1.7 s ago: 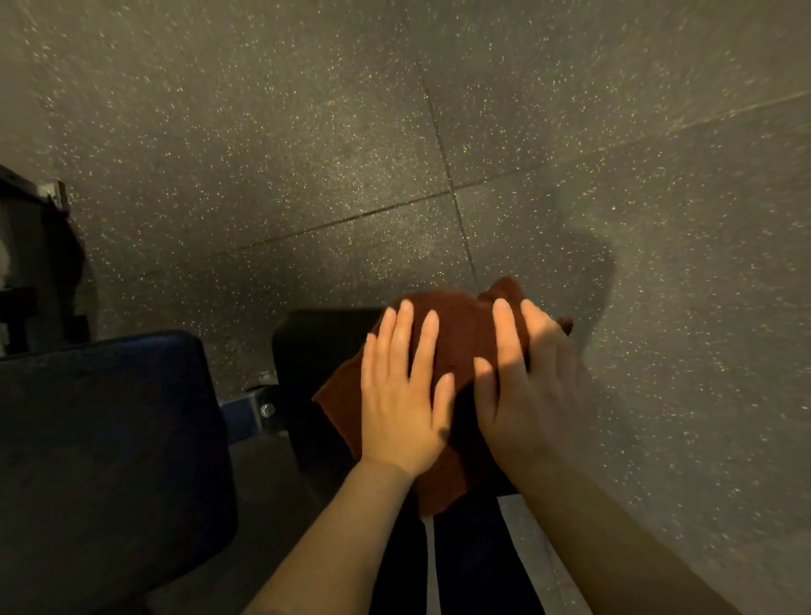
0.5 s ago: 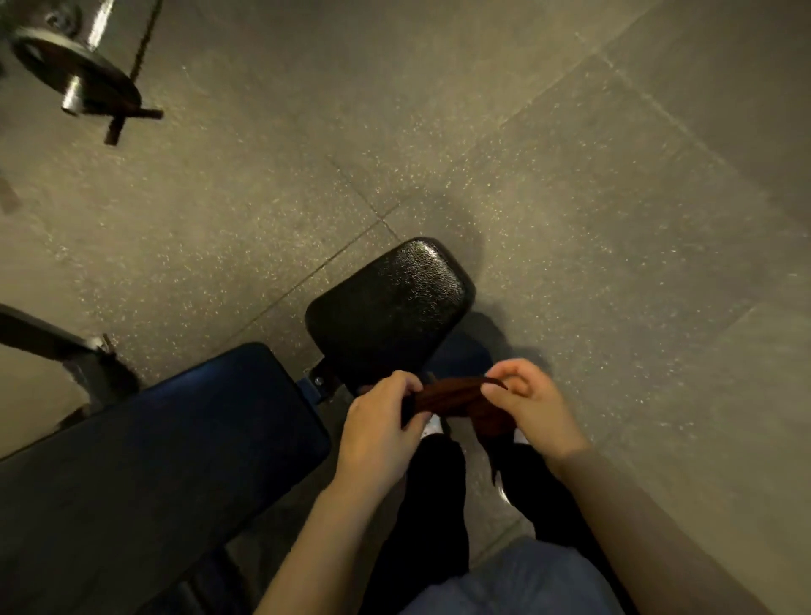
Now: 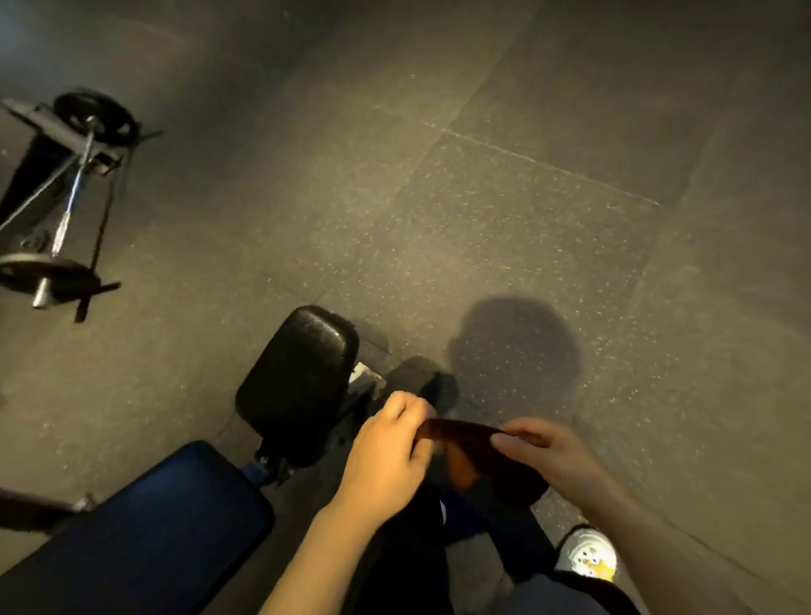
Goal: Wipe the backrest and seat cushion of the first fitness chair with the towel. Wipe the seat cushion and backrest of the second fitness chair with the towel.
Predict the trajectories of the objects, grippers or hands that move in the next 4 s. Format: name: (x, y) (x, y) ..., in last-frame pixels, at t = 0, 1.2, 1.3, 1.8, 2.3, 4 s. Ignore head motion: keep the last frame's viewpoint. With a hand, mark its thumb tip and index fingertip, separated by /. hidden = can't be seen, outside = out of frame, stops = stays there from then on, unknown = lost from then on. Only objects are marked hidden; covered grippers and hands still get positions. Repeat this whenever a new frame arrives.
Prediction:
brown towel: (482, 457) hidden hidden hidden hidden outside
left hand: (433, 434)/(437, 423) outside outside unknown

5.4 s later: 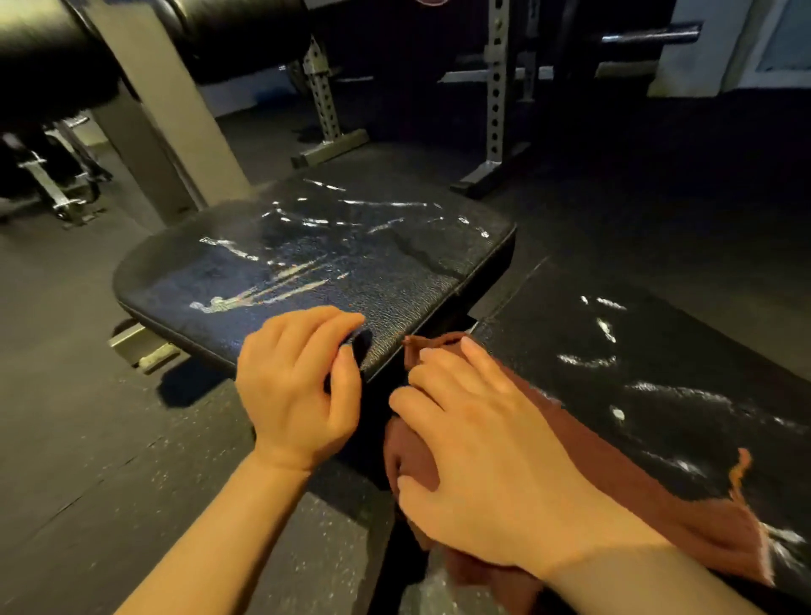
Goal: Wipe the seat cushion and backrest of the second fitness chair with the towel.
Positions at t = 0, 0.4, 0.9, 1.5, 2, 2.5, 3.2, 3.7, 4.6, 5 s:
brown towel: (564, 476) (555, 486) (576, 519) (543, 518) (575, 513) (549, 495) outside outside outside outside
left hand: (341, 334)/(350, 315) (347, 340)/(351, 331) (345, 342)/(350, 333) (345, 346)/(348, 331) (351, 368)/(354, 336) (348, 379)/(343, 340) (700, 583)/(692, 542) (713, 594)/(658, 524) outside outside
right hand: (409, 475)/(404, 425) (396, 422)/(417, 425) (494, 575)/(457, 460) (429, 520)/(398, 417) (469, 562)/(414, 450) (440, 515)/(394, 406) unknown

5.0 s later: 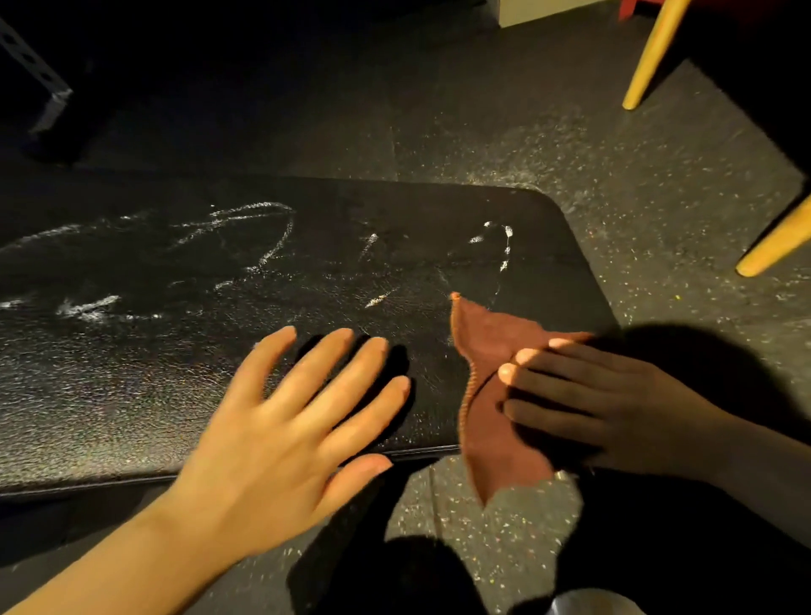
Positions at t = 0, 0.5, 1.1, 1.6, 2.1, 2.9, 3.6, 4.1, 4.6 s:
brown towel: (526, 387) (526, 390) (530, 367) (523, 343) (502, 283) (528, 351) (511, 274) (526, 348) (506, 286)
left hand: (381, 437)/(385, 362) (440, 439)/(488, 376) (453, 450)/(490, 369) (437, 451)/(442, 353) (455, 446)/(442, 354) (457, 445)/(446, 349) (467, 437)/(444, 347) (442, 448)/(442, 357) (446, 448)/(442, 359)
right hand: (544, 438)/(495, 386) (579, 456)/(553, 370) (535, 321)/(558, 286) (531, 352)/(540, 305) (479, 215)/(484, 179) (520, 344)/(525, 312) (506, 206)/(517, 179) (511, 312)/(528, 268) (480, 199)/(492, 175)

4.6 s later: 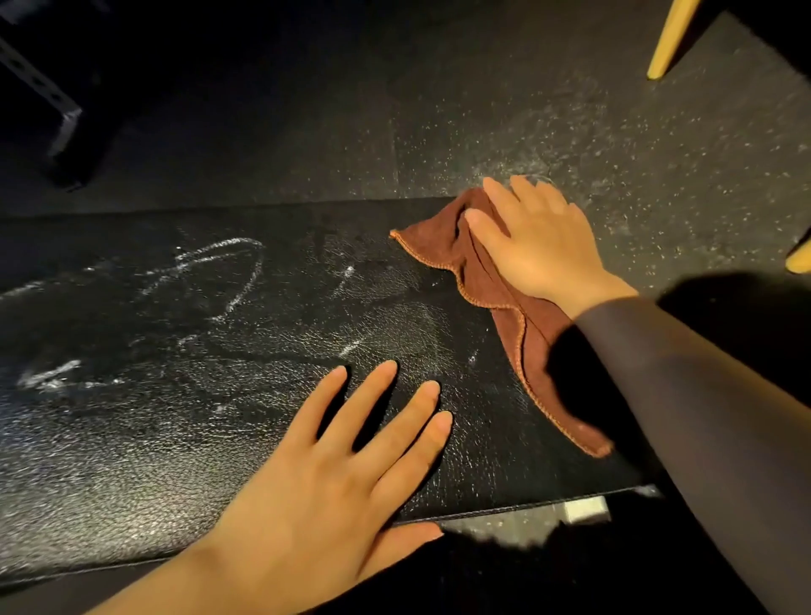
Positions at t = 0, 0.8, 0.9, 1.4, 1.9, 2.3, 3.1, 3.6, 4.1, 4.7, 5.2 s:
brown towel: (507, 304) (531, 408) (532, 400) (523, 323) (508, 396) (460, 365) (467, 418) (491, 287) (495, 296) (490, 322) (500, 289)
left hand: (431, 510)/(427, 405) (432, 512)/(430, 405) (438, 510)/(436, 406) (443, 507)/(442, 413) (340, 529)/(341, 444) (299, 495)/(292, 421) (287, 485)/(286, 428) (301, 493)/(306, 437) (299, 488)/(296, 438) (305, 488)/(302, 438) (307, 491)/(304, 444)
right hand: (471, 211)/(487, 179) (512, 368)/(554, 422) (483, 348)/(508, 324) (472, 232)/(484, 189) (381, 473)/(389, 351) (376, 362)/(435, 251) (351, 507)/(374, 363) (450, 239)/(473, 188) (444, 260)/(471, 210) (449, 270)/(469, 216) (444, 272)/(471, 221)

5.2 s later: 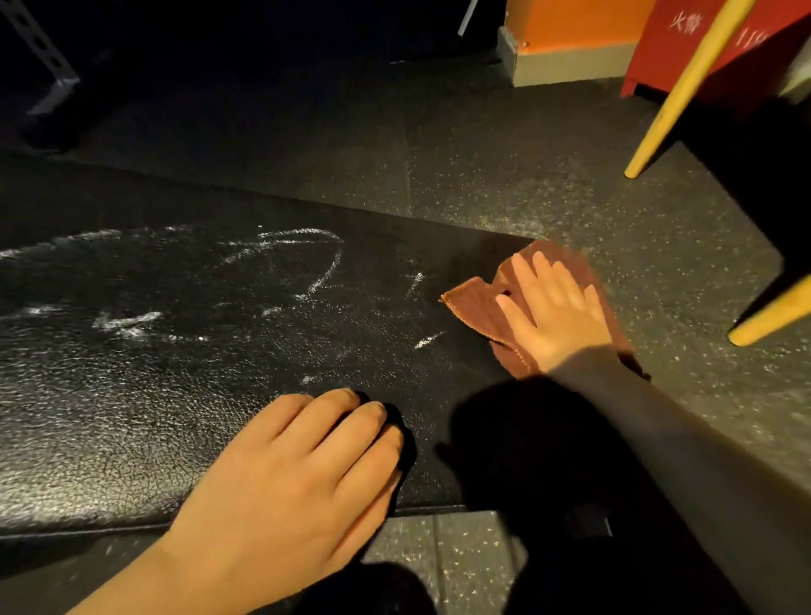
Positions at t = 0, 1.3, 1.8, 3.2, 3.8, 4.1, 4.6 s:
brown towel: (539, 317) (445, 402) (162, 444) outside (2, 343) (40, 319) outside
left hand: (396, 468)/(390, 424) (430, 500)/(417, 398) outside/(93, 424) outside outside outside outside
right hand: (496, 295)/(514, 257) (467, 486)/(461, 384) (165, 549)/(145, 408) outside outside outside outside/(10, 233)

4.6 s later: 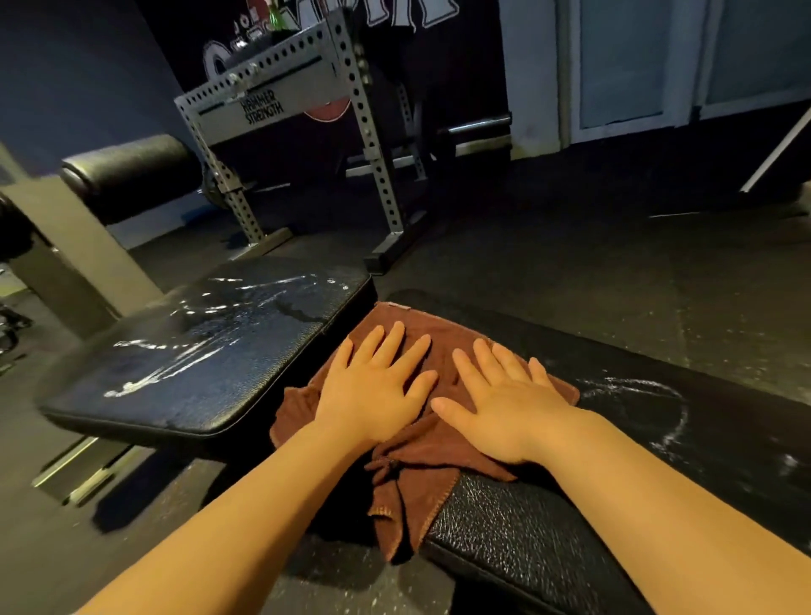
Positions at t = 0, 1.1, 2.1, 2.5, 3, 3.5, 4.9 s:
brown towel: (431, 406) (447, 383) (466, 467) (470, 444) (479, 418) (491, 439) (598, 456)
left hand: (434, 368)/(429, 328) (452, 301)/(451, 284) (485, 425)/(469, 362) (472, 359)/(478, 320) (489, 318)/(492, 293) (508, 382)/(502, 342) (621, 355)/(604, 321)
right hand: (432, 399)/(453, 347) (451, 316)/(466, 288) (476, 424)/(478, 369) (491, 372)/(494, 328) (504, 327)/(515, 298) (518, 380)/(525, 342) (638, 355)/(630, 325)

